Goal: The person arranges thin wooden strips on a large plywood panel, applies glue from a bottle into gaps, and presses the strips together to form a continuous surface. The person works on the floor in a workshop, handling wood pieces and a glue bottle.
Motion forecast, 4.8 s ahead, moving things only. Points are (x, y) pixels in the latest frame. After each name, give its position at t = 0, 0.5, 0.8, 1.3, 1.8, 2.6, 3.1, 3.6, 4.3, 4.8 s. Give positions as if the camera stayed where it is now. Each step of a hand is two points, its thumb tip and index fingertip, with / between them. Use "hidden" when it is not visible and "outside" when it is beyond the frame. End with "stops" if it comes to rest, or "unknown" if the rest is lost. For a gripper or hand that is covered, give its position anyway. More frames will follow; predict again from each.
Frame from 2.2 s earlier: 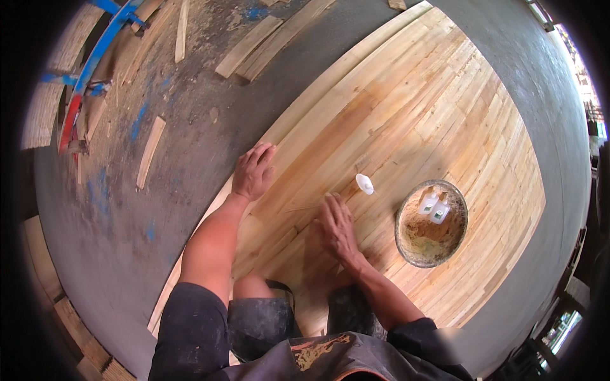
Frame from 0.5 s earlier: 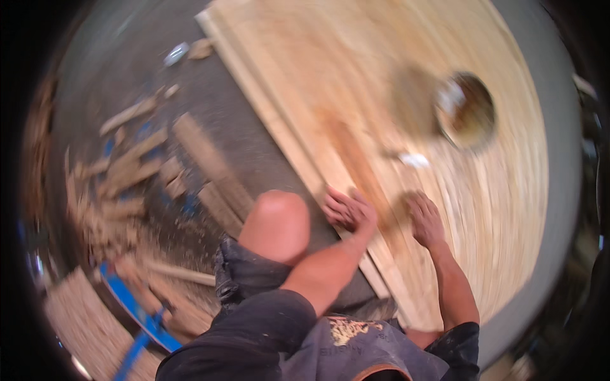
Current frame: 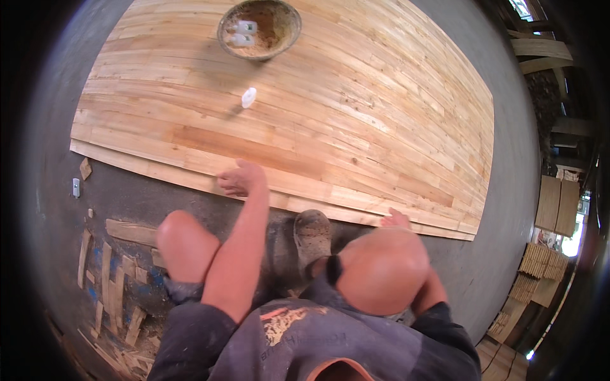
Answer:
left hand: (236, 163)/(215, 180) (219, 170)/(219, 178) (214, 170)/(218, 171) (222, 175)/(223, 171) (234, 166)/(235, 159) stops
right hand: (390, 209)/(387, 213) (389, 201)/(376, 206) (393, 210)/(379, 214) (342, 248)/(362, 250) (334, 265)/(336, 257) (283, 34)/(282, 30) (275, 49)/(275, 43) (263, 163)/(256, 161) (289, 189)/(261, 180) (308, 191)/(293, 169)

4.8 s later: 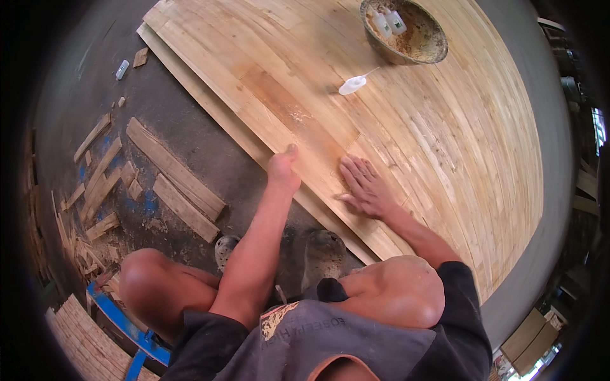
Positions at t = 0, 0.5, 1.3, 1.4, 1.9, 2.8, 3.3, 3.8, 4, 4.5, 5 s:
white glue bottle with thin nozzle: (352, 86) (352, 86) (352, 86) (352, 86) (352, 86) (346, 170) (354, 181) (373, 206) (379, 214) (391, 229) (405, 230)
right hand: (350, 212)/(349, 182) (316, 204)/(319, 168) (313, 207)/(309, 171) (321, 209)/(316, 175) (375, 144)/(387, 134) (348, 177)/(349, 166) (357, 187)/(360, 181) (374, 213)/(379, 208) (380, 221)/(382, 215) (390, 236)/(396, 232) (404, 232)/(407, 224)

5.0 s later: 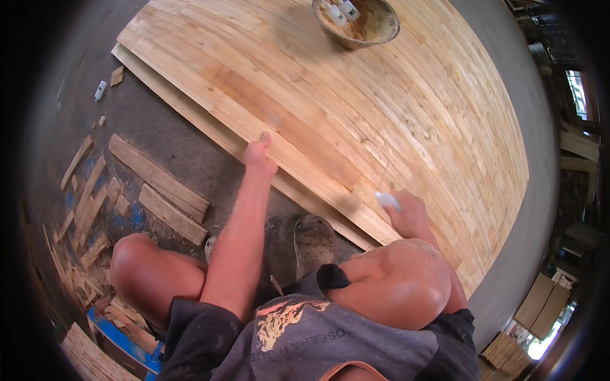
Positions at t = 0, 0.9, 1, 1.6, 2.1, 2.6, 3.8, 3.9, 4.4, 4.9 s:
white glue bottle with thin nozzle: (388, 201) (399, 154) stops
large panel of glued wooden strips: (376, 92) (388, 97) (389, 97) (383, 90) stops
right hand: (388, 204)/(390, 196) (407, 259)/(396, 244) (410, 262)/(398, 242) (416, 264)/(399, 248) (415, 262)/(398, 248) (418, 258)/(401, 245) unknown

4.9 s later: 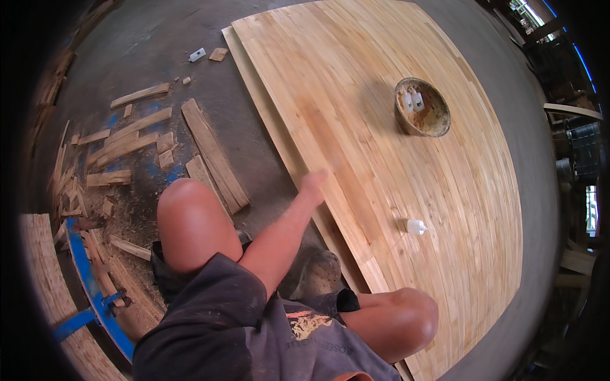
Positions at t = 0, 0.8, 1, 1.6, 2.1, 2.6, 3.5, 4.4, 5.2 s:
left hand: (325, 169)/(327, 168) (323, 169)/(324, 168) (321, 169)/(321, 168) (310, 160)/(312, 161) (315, 163)/(314, 160) (319, 165)/(319, 163) (327, 164)/(313, 145) (347, 250)/(364, 245) (333, 227)/(344, 204)

